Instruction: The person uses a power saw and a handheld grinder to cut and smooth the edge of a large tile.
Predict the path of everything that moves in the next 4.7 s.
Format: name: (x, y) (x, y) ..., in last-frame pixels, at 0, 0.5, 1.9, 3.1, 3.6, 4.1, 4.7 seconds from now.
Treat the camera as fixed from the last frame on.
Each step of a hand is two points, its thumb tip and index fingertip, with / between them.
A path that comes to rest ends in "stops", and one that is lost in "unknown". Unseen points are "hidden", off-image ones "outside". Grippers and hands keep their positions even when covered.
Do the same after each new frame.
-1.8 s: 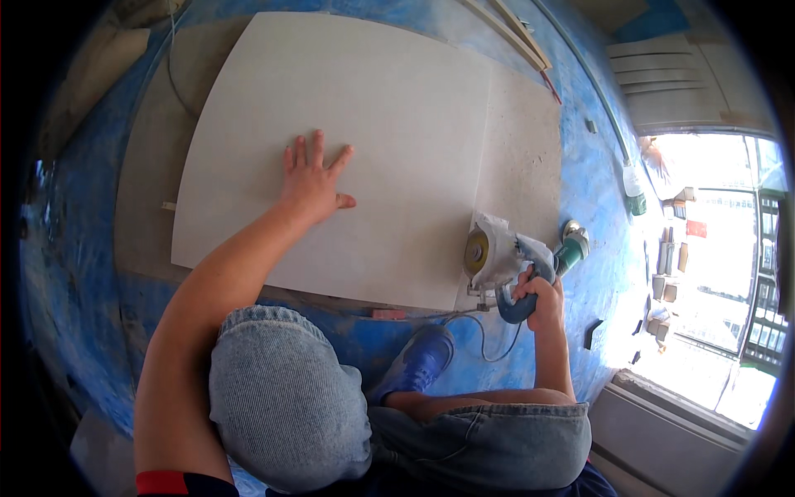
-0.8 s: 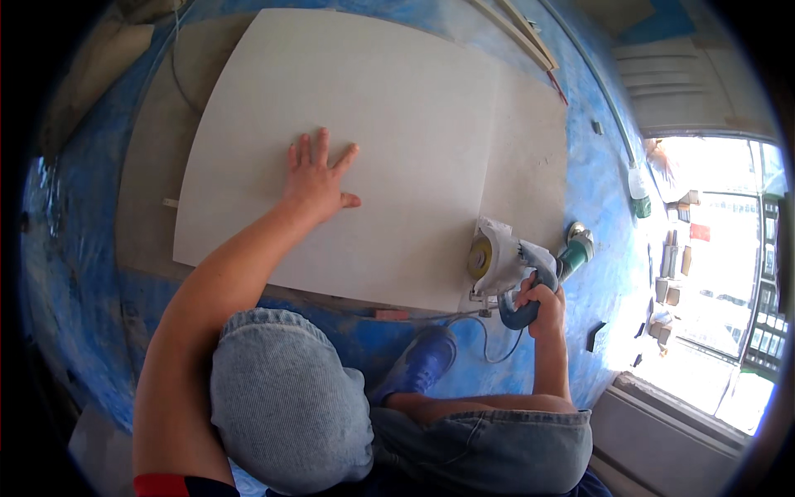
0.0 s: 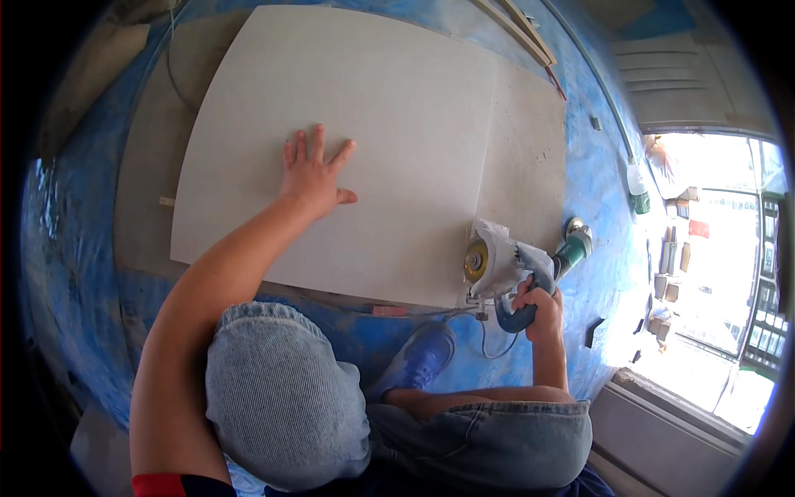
right hand: (528, 295)/(526, 283) (528, 301)/(527, 288) (525, 308)/(523, 297) (527, 312)/(524, 302) stops

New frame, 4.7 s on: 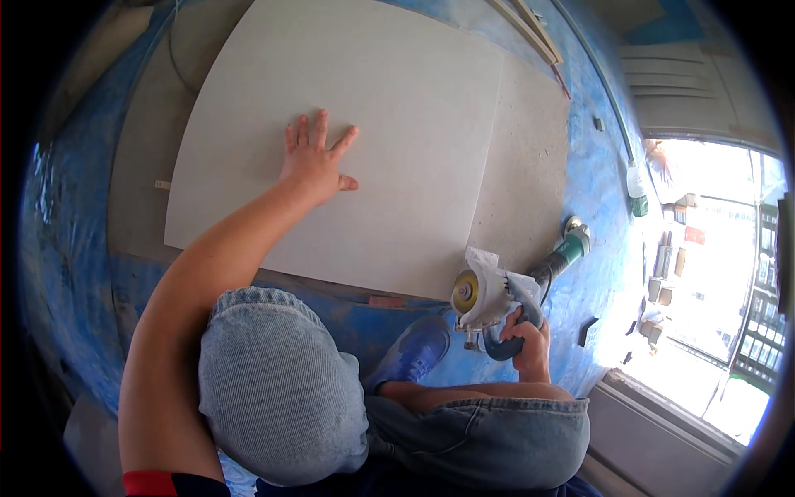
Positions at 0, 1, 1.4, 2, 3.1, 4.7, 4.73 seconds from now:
power saw with blue handle: (491, 299) (492, 300) (491, 301) (568, 376) (517, 418) (538, 406) (538, 406)
right hand: (517, 327)/(515, 318) (516, 328)/(513, 318) (518, 331)/(516, 323) (598, 393)/(596, 391) (539, 435)/(532, 434) (492, 372)/(493, 366) (488, 381)/(488, 374)

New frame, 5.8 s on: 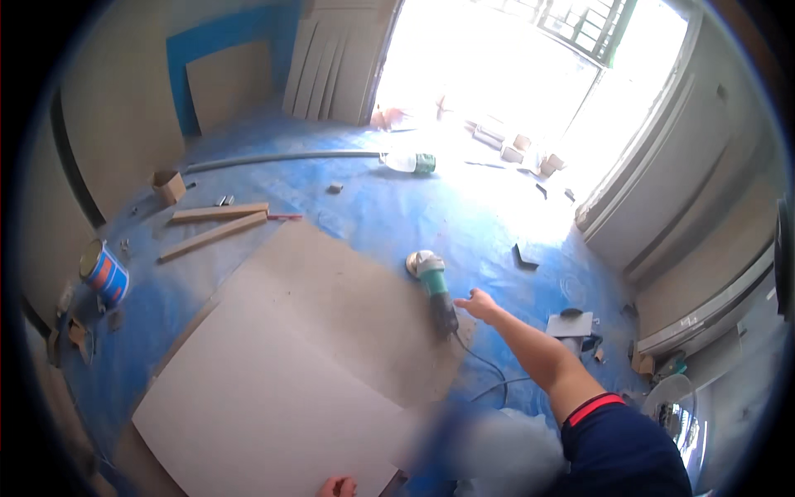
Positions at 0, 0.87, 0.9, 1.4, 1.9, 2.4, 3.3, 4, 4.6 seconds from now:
large light grey tile: (267, 410) (267, 410) (268, 433) (268, 428) (278, 452) (273, 456) (271, 424) (273, 407) (273, 405)
left hand: (347, 481)/(349, 477) outside outside outside outside outside outside outside outside
right hand: (452, 299)/(469, 293) (386, 390)/(394, 383) (384, 394)/(393, 386) (389, 401)/(397, 388) (391, 468)/(396, 459) (282, 329)/(278, 343) (350, 326)/(344, 330) (351, 306)/(356, 309) (431, 274)/(438, 276)

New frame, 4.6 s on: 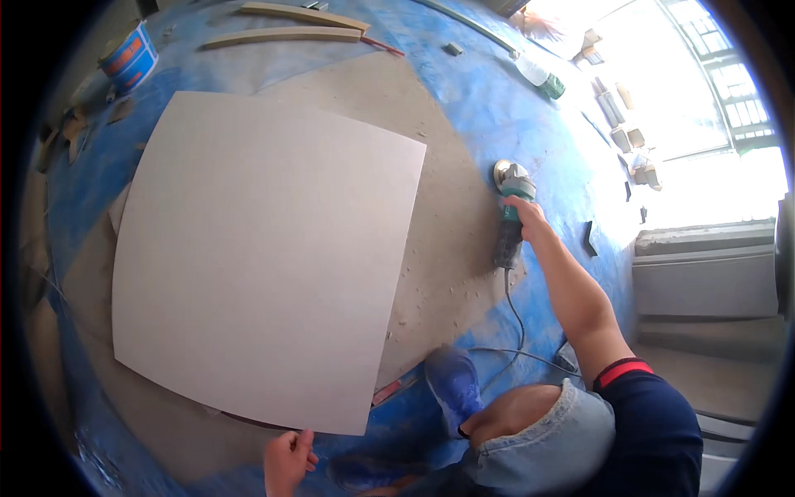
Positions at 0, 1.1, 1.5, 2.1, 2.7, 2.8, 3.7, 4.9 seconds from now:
large light grey tile: (263, 255) (263, 255) (263, 255) (255, 263) (259, 282) (260, 279) (259, 295) (258, 301)
green angle grinder: (513, 209) (460, 356) (458, 358) (440, 399) (440, 424) (437, 427) stops
left hand: (310, 431)/(311, 445) (462, 435)/(478, 407) (392, 444)/(390, 451) (288, 403)/(307, 377) (281, 427)/(307, 397) (282, 427)/(308, 398) (283, 432)/(312, 402) (284, 433)/(314, 403)
right hand: (506, 196)/(509, 202) (456, 351)/(446, 340) (466, 379)/(469, 346) (453, 405)/(450, 382) (449, 428)/(446, 405) (448, 432)/(445, 409) (451, 437)/(444, 411) (450, 440)/(449, 415)

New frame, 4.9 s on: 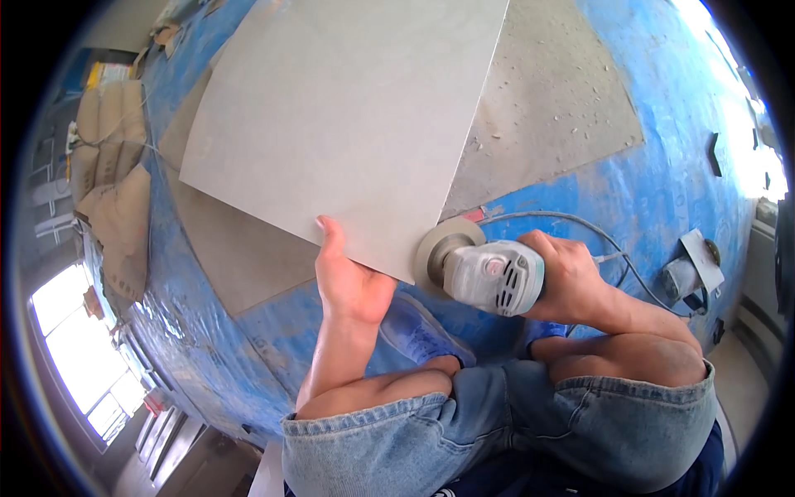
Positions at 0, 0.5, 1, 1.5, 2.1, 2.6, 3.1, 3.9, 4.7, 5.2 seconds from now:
large light grey tile: (344, 109) (341, 115) (339, 108) (342, 100) (340, 94) hidden hidden (338, 99) (340, 108) (341, 111)
green angle grinder: (499, 276) (508, 238) (508, 228) (513, 215) (513, 206) (500, 243) (511, 216) (498, 242) (495, 269) (490, 284)
right hand: (514, 295)/(520, 254) (520, 271)/(528, 224) (523, 262)/(532, 213) (533, 252)/(537, 201) (533, 240)/(537, 192) (523, 267)/(528, 219) (529, 248)/(536, 200) (516, 268)/(527, 223) (512, 288)/(522, 242) (509, 297)/(519, 256)

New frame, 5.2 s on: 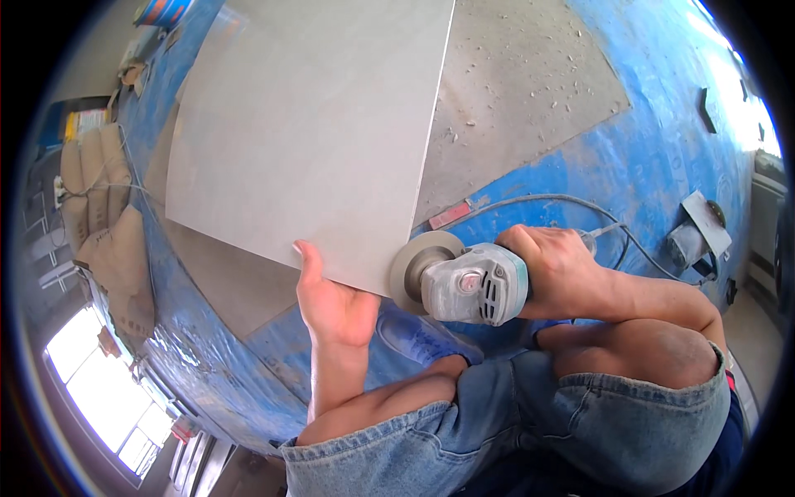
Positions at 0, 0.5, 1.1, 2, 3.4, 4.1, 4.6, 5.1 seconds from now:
large light grey tile: (308, 124) (306, 118) hidden hidden hidden (311, 76) (306, 85) (307, 86)
green angle grinder: (479, 283) (492, 221) (506, 115) (499, 121) (514, 46) (515, 33) (516, 12) (518, 16)
right hand: (503, 293)/(507, 250) (511, 250)/(518, 201) (531, 159)/(530, 116) (526, 161)/(526, 117) (526, 81)/(522, 48) (527, 66)/(522, 41) (523, 43)/(518, 23) (527, 46)/(521, 26)

